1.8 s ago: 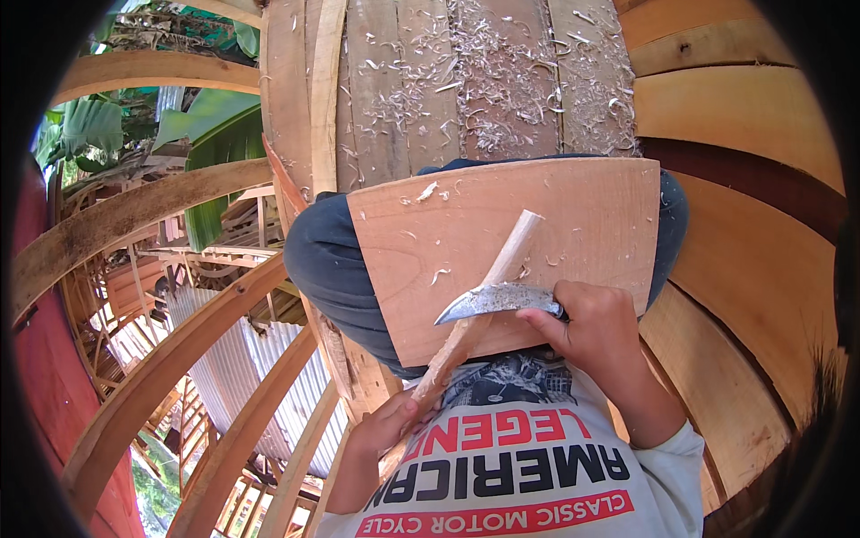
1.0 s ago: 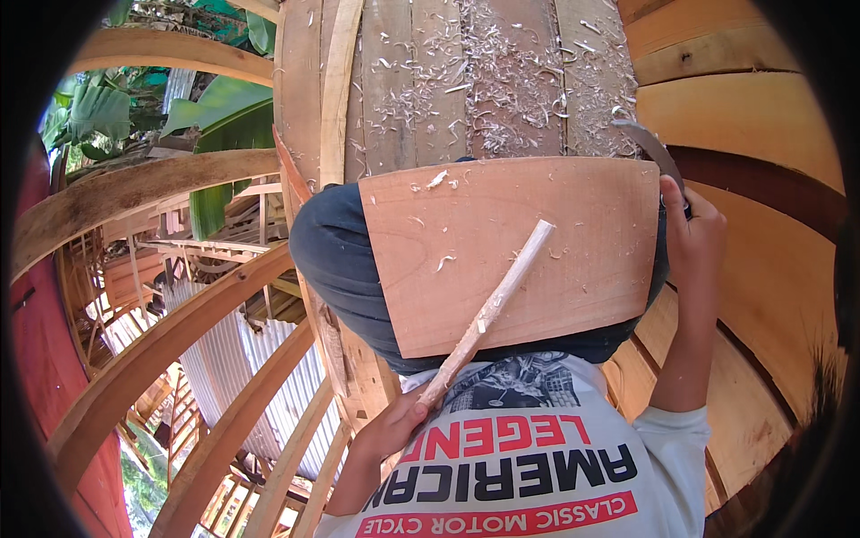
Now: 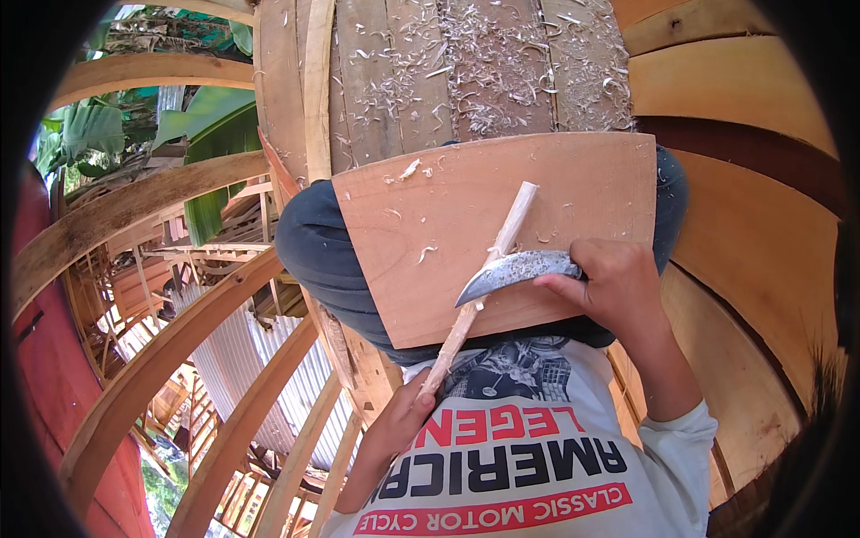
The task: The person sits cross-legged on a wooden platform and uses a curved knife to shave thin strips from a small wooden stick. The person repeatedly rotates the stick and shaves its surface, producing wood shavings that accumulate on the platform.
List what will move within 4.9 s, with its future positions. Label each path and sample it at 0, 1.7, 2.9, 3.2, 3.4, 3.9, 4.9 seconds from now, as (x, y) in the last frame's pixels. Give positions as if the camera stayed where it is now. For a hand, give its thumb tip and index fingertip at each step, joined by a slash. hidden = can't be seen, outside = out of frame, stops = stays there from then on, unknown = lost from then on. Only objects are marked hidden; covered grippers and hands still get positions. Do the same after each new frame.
curved knife: (548, 264) (631, 152) (607, 173) (548, 239) (554, 208) (537, 277) (567, 218)
whittled wooden stick: (461, 327) (469, 324) (456, 318) (456, 316) (456, 305) (459, 318) (445, 314)
left hand: (429, 393)/(445, 378) (454, 391)/(424, 370) (451, 384)/(410, 370) (453, 388)/(410, 371) (457, 382)/(412, 367) (456, 385)/(412, 371) (446, 387)/(418, 368)
right hand: (540, 283)/(585, 273) (623, 178)/(653, 204) (596, 198)/(632, 214) (540, 256)/(587, 246) (557, 210)/(600, 207) (536, 290)/(583, 282) (565, 235)/(596, 244)

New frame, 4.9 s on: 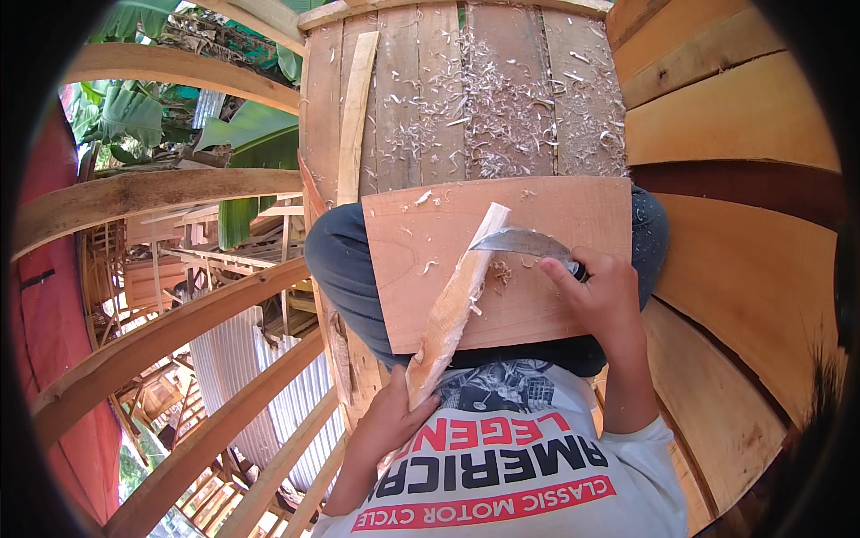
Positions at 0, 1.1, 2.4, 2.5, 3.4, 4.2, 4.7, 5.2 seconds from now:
curved knife: (548, 247) (603, 202) (651, 198) (649, 198) (698, 200) (519, 259) (490, 272) (572, 144)
whittled wooden stick: (441, 332) (427, 8) (362, 199) (355, 202) (509, 308) (431, 331) (440, 335) (466, 344)
left hand: (434, 397)/(411, 379) (406, 43)/(479, 128) (386, 318)/(368, 235) (396, 336)/(381, 256) (425, 371)/(412, 334) (427, 382)/(437, 384) (436, 382)/(443, 392) (447, 389)/(454, 390)
right hand: (544, 260)/(574, 272) (578, 235)/(582, 254) (623, 265)/(619, 231) (622, 261)/(620, 227) (654, 273)/(653, 244) (515, 275)/(539, 284) (489, 289)/(529, 289) (566, 168)/(597, 194)

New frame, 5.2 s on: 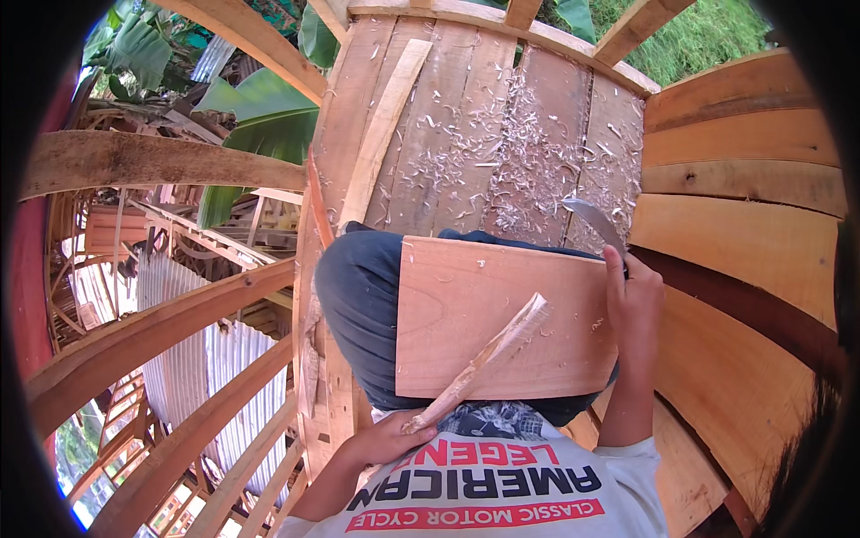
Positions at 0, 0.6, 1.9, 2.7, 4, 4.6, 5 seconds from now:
curved knife: (607, 233) (518, 322) (527, 297) (524, 318) (517, 333) (605, 271) (511, 318)
whittled wooden stick: (457, 389) (434, 383) (438, 374) (434, 371) stops
left hand: (436, 430)/(437, 428) (428, 425)/(428, 428) (435, 419)/(433, 412) (428, 416)/(425, 418) (425, 412)/(418, 424) (426, 412)/(417, 426) (426, 417)/(421, 419)
right hand: (599, 256)/(614, 281) (511, 336)/(551, 334) (516, 312)/(559, 312) (541, 350)/(543, 330) (545, 364)/(538, 343) (588, 328)/(591, 306) (520, 358)/(512, 348)

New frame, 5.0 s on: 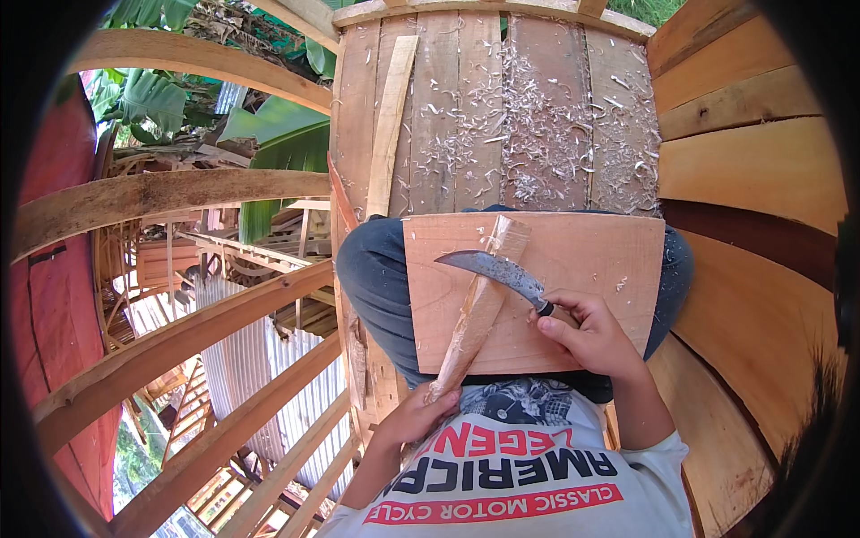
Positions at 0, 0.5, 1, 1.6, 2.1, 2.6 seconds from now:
curved knife: (524, 285) (516, 318) (576, 246) (536, 277) (537, 276) (557, 279)
right hand: (537, 325)/(530, 317) (546, 335)/(541, 340) (576, 285)/(581, 273) (561, 306)/(566, 292) (549, 324)/(550, 305) (579, 326)/(576, 310)

